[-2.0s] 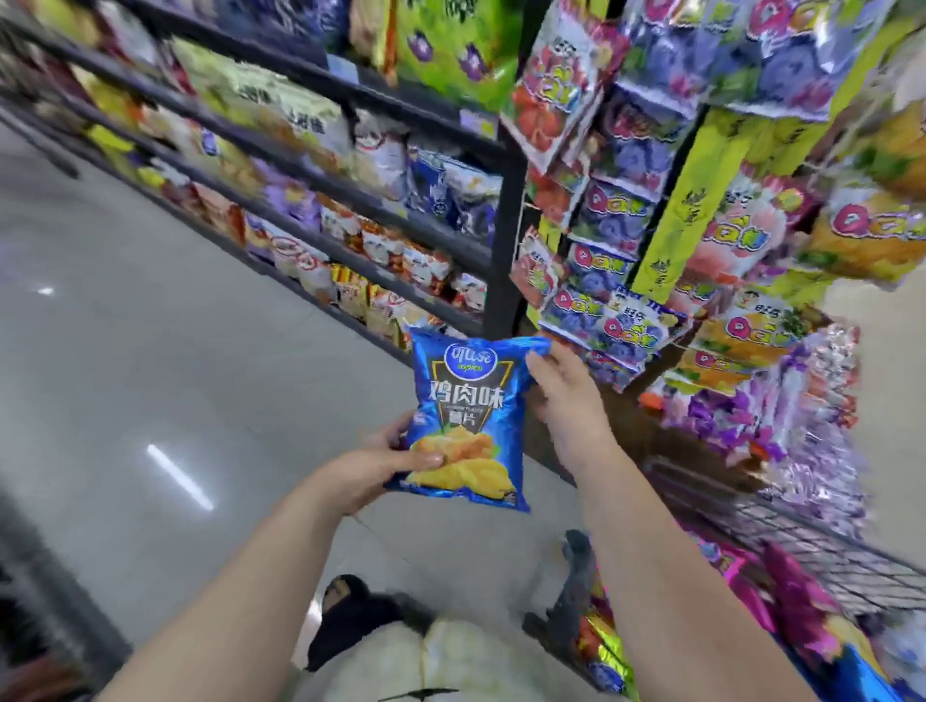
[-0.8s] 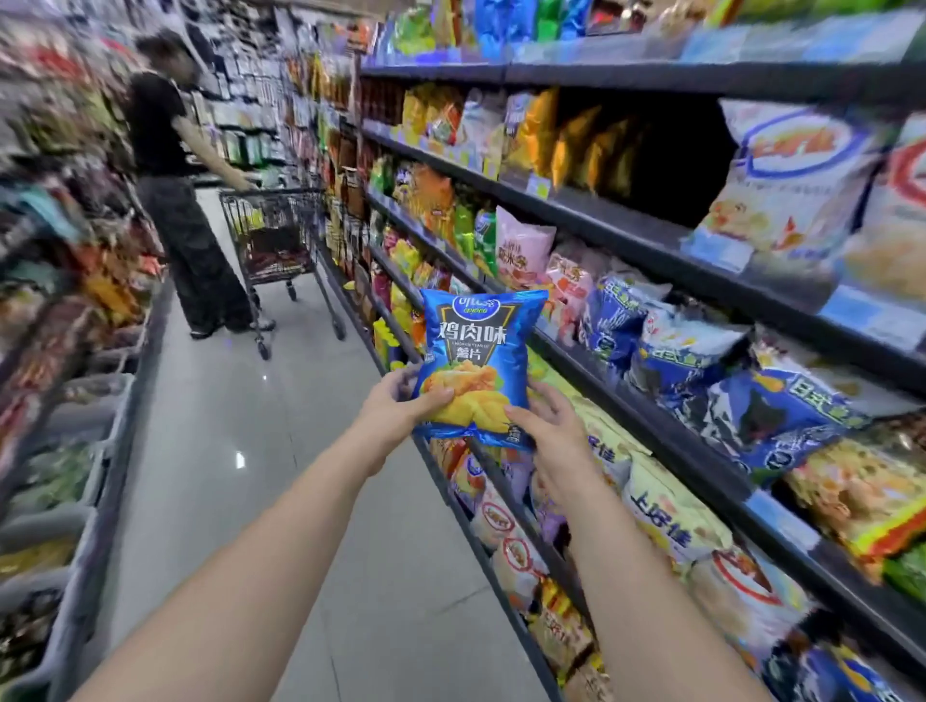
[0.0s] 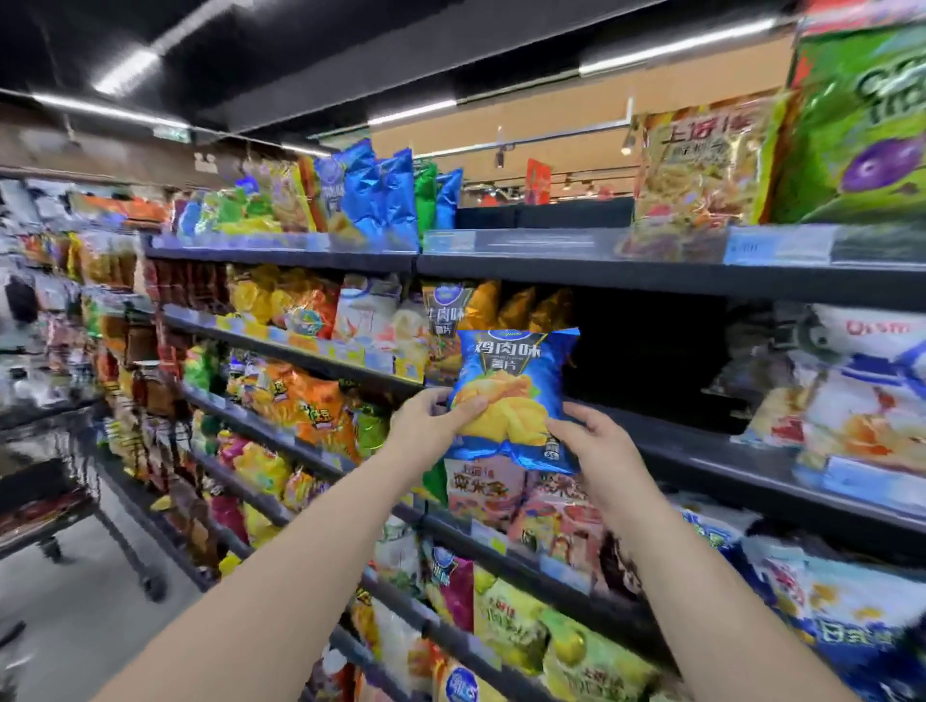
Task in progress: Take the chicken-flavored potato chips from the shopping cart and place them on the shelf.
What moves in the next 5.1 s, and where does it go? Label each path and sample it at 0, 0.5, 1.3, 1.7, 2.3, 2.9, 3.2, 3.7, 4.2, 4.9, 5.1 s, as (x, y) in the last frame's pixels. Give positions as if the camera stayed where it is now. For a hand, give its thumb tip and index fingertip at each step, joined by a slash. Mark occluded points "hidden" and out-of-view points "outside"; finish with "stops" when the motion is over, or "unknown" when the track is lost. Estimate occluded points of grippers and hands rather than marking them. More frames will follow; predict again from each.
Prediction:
blue chicken-flavored chip bag: (509, 395) (592, 338) (597, 330) (591, 328) (590, 329) (590, 328) (586, 328) (574, 318) (574, 318) hidden hidden
left hand: (489, 397)/(471, 399) (596, 341)/(579, 355) (579, 340)/(581, 340) (580, 342)/(578, 337) (574, 338)/(576, 331) (560, 352)/(566, 340) (562, 360)/(570, 350) (561, 356)/(574, 338) (569, 355)/(584, 340) outside unknown
right hand: (543, 422)/(551, 404) (628, 345)/(641, 360) (624, 358)/(633, 349) (620, 366)/(636, 326) (609, 364)/(639, 326) (609, 358)/(638, 324) (608, 360)/(635, 329) (606, 360)/(636, 329) (618, 371)/(631, 344) outside unknown

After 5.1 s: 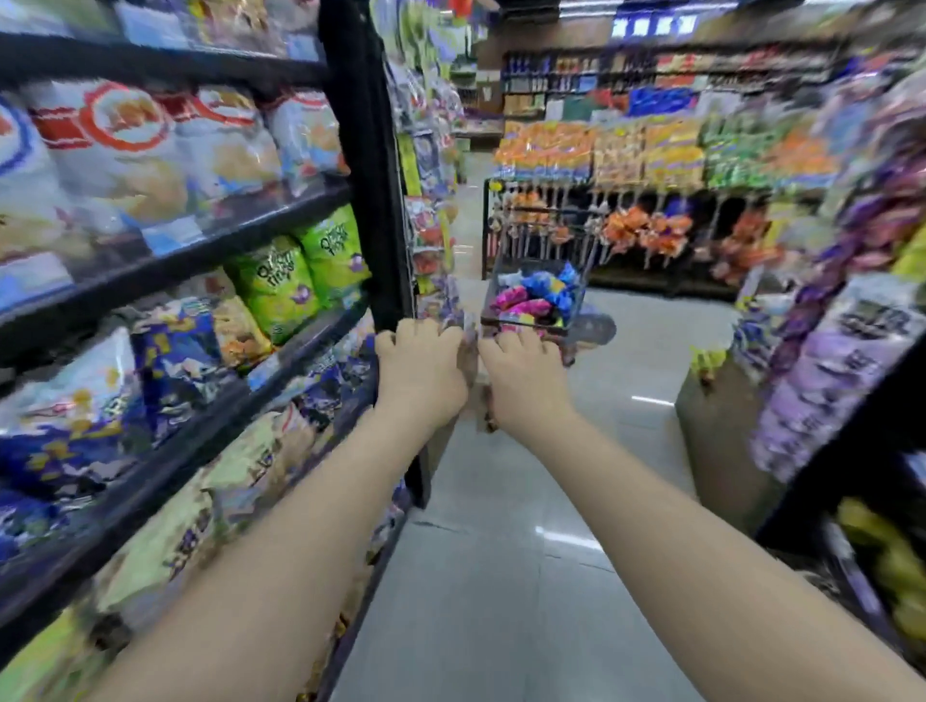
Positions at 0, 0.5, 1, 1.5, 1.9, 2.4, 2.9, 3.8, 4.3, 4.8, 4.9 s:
blue chicken-flavored chip bag: (546, 287) (546, 287) (546, 287) (546, 287) (546, 287) (546, 287) (544, 287) (536, 277) (557, 287) (593, 348) (593, 359)
left hand: (454, 368)/(455, 345) (595, 376)/(595, 360) (572, 317)/(576, 306) (586, 298)/(586, 292) (586, 267)/(582, 263) (556, 264)/(548, 264) (546, 276)/(534, 285) (547, 261)/(533, 272) (572, 270)/(566, 282) (612, 327)/(613, 343) (614, 337)/(616, 355)
right hand: (504, 406)/(495, 370) (632, 375)/(626, 356) (601, 327)/(599, 314) (603, 294)/(601, 287) (606, 262)/(603, 258) (573, 259)/(566, 257) (553, 266)/(546, 267) (545, 258)/(529, 260) (565, 265)/(548, 268) (600, 316)/(579, 330) (601, 324)/(581, 342)

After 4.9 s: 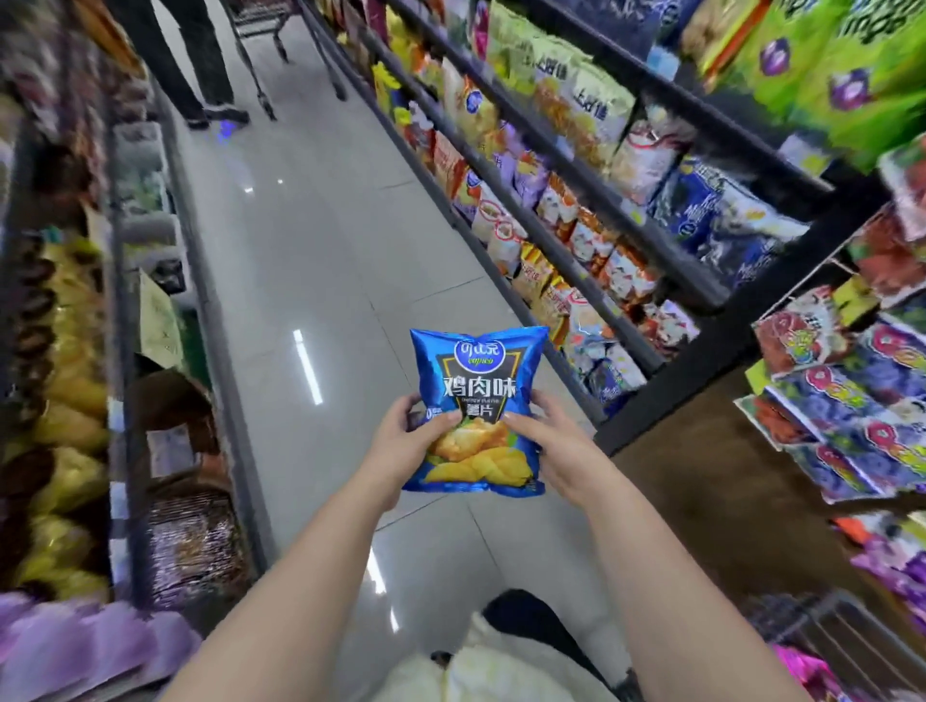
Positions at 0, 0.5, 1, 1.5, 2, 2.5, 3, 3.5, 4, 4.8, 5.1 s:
blue chicken-flavored chip bag: (477, 411) (429, 197) (430, 58) outside outside outside outside outside outside outside hidden
left hand: (458, 417)/(438, 400) (411, 171)/(393, 171) (414, 18)/(397, 21) outside outside outside outside outside outside outside outside
right hand: (498, 420)/(510, 395) (444, 174)/(444, 168) (441, 17)/(442, 11) outside outside outside outside outside outside outside outside

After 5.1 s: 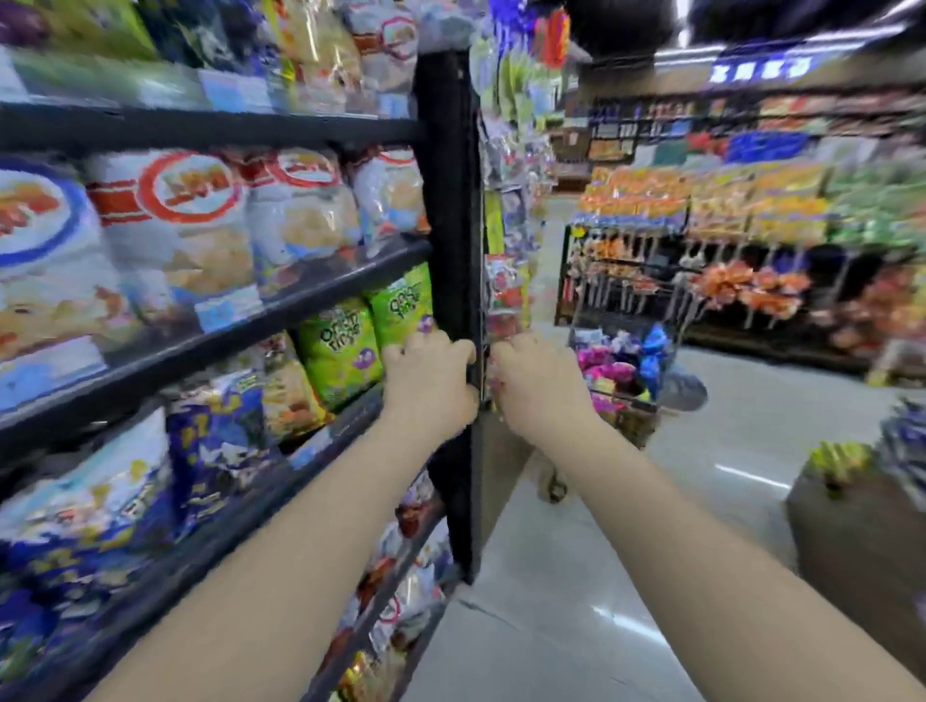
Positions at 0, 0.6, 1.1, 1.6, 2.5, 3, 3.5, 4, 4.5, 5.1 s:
blue chicken-flavored chip bag: (655, 343) (655, 343) (655, 343) (655, 343) (655, 343) (657, 341) (652, 321) (652, 313) (687, 359) (690, 458)
left hand: (469, 383)/(464, 360) (723, 427)/(720, 412) (685, 385)/(688, 376) (708, 357)/(709, 351) (646, 323)/(640, 323) (657, 341)/(641, 345) (646, 329)/(640, 335) (667, 305)/(647, 330) (700, 362)/(695, 368) (718, 464)/(711, 484)
right hand: (509, 375)/(501, 355) (769, 444)/(755, 427) (736, 393)/(726, 381) (733, 356)/(727, 349) (673, 317)/(664, 318) (661, 329)/(650, 331) (640, 308)/(645, 304) (622, 298)/(629, 297) (681, 345)/(667, 353) (695, 431)/(675, 456)

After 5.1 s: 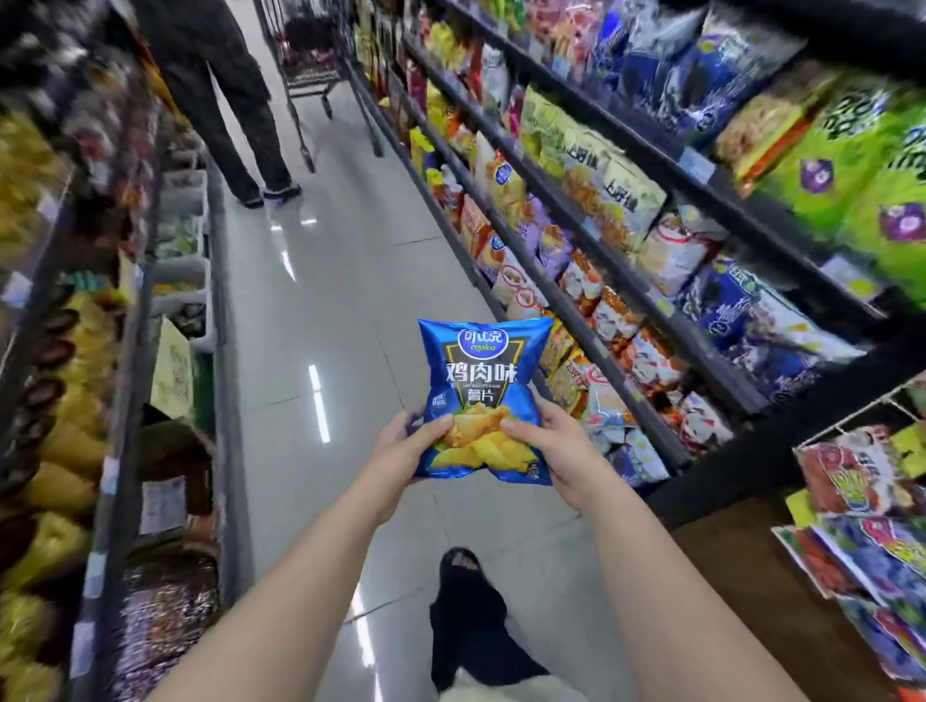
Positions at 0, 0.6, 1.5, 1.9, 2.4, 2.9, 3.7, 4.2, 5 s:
blue chicken-flavored chip bag: (482, 401) (437, 109) outside outside outside outside outside hidden hidden
left hand: (450, 421)/(446, 410) (415, 120)/(406, 123) outside outside outside outside outside outside (515, 554)/(527, 622)
right hand: (499, 428)/(498, 402) (456, 125)/(462, 117) outside outside outside outside outside (588, 13)/(612, 1) (438, 592)/(464, 655)

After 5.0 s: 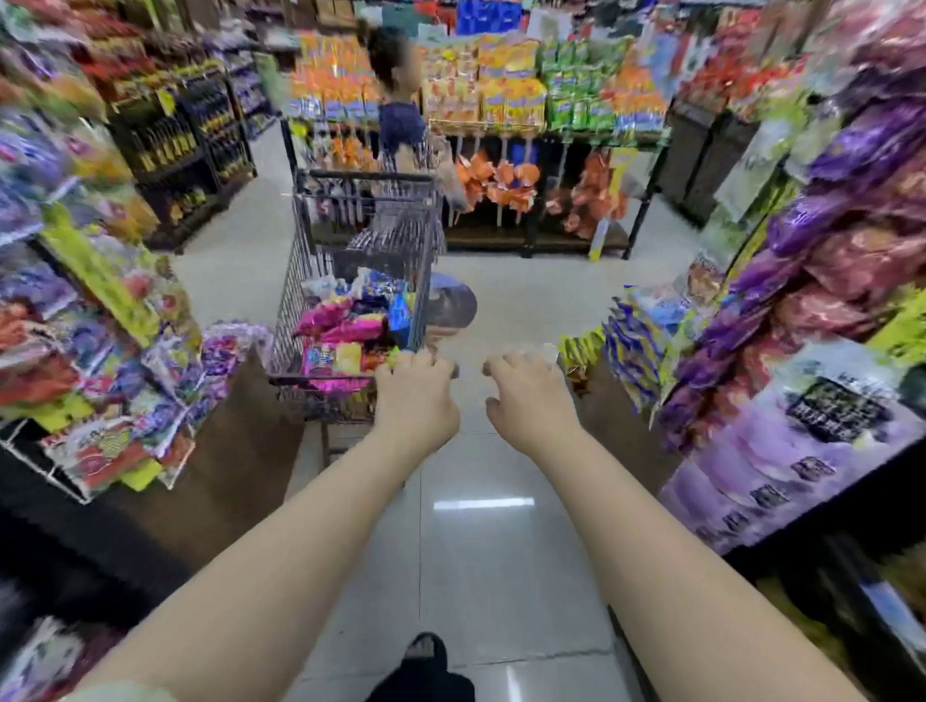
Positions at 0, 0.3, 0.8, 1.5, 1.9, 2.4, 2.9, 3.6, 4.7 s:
blue chicken-flavored chip bag: (399, 313) (399, 313) (399, 313) (399, 313) (399, 313) (398, 310) (395, 290) (379, 271) (435, 600)
left hand: (442, 396)/(451, 367) (450, 326)/(458, 309) (444, 300)/(446, 292) (384, 275)/(377, 274) (371, 282)/(364, 282) (398, 322)/(388, 328) (392, 303)/(390, 298) (390, 250)/(376, 276) (479, 567)/(482, 612)
right hand: (491, 390)/(486, 361) (489, 330)/(486, 313) (478, 292)/(473, 284) (409, 254)/(401, 254) (386, 267)/(376, 269) (399, 293)/(392, 301) (394, 277)/(388, 282) (389, 265)/(360, 296) (428, 533)/(407, 581)

